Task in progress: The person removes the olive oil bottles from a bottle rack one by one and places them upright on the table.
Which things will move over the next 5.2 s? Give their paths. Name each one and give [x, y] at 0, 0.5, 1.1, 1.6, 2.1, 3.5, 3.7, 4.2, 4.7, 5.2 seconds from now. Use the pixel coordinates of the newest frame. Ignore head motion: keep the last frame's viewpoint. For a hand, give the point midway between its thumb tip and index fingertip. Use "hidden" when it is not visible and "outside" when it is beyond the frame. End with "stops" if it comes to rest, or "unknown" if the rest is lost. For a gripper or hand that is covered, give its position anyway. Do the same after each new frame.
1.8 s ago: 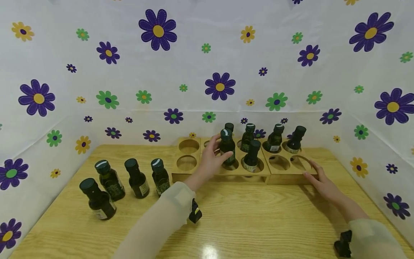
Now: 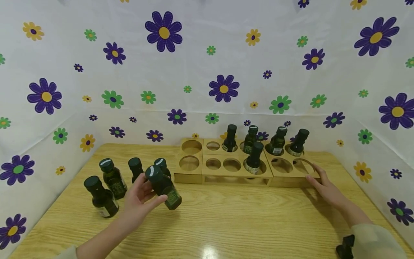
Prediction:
square dark green olive oil bottle with white-striped cap: [164, 189] [136, 196] [132, 194] stops
left hand: [165, 183] [138, 189] [136, 187] [135, 186] [133, 184] [208, 149] [215, 146] [224, 135] [227, 135] [230, 137]

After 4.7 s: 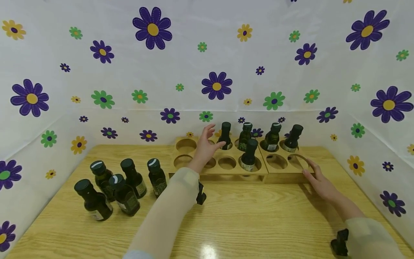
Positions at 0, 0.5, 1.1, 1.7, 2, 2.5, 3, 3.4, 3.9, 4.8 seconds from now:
round dark green olive oil bottle with pale label: [225, 137] [225, 137] [224, 137] [223, 136] [224, 133] [228, 132] [218, 145] [209, 163] [182, 189] [155, 195]
left hand: [221, 133] [224, 135] [226, 137] [225, 135] [226, 131] [230, 131] [220, 144] [210, 161] [185, 185] [159, 192]

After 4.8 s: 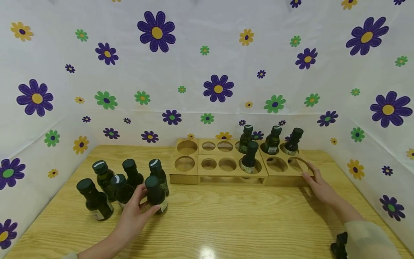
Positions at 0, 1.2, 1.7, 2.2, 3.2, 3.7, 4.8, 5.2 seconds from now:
round dark green olive oil bottle with pale label: [249, 158] [249, 158] [249, 158] [249, 158] [249, 158] [249, 157] [242, 146] [227, 157]
left hand: [160, 192] [151, 191] [169, 171] [223, 155] [247, 152] [250, 156] [243, 145] [228, 156]

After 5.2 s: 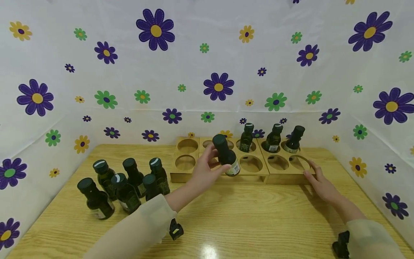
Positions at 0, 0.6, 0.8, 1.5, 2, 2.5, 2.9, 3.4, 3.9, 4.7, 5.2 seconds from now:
round dark green olive oil bottle with pale label: [227, 156] [202, 177] [195, 179] [189, 179] [189, 178] [188, 179] [187, 174] stops
left hand: [228, 154] [204, 173] [197, 176] [193, 176] [192, 174] [190, 173] [189, 169] [209, 147] [239, 135] [241, 138] [245, 135]

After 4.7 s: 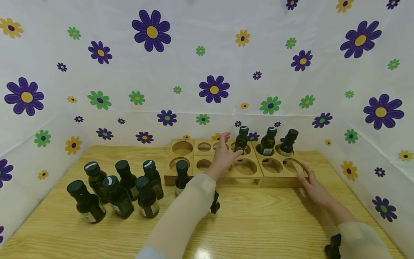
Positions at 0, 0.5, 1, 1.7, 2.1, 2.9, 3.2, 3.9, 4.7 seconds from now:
square dark green olive oil bottle with white-striped cap: [241, 140] [241, 140] [242, 141] [241, 139] [245, 135] [237, 150] [228, 161] [198, 189] [177, 196]
left hand: [236, 140] [240, 138] [242, 140] [241, 135] [245, 130] [236, 146] [228, 157] [200, 183] [180, 190]

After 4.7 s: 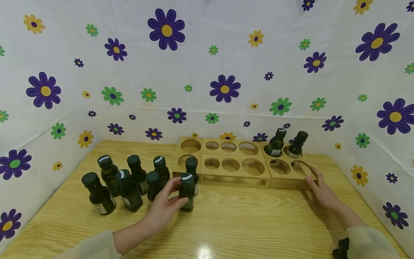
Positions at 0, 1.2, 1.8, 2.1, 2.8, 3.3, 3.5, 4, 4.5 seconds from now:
left hand: [189, 187] [202, 159] [254, 145] [264, 147] [262, 143] [267, 139] [267, 139] [273, 139] [278, 141]

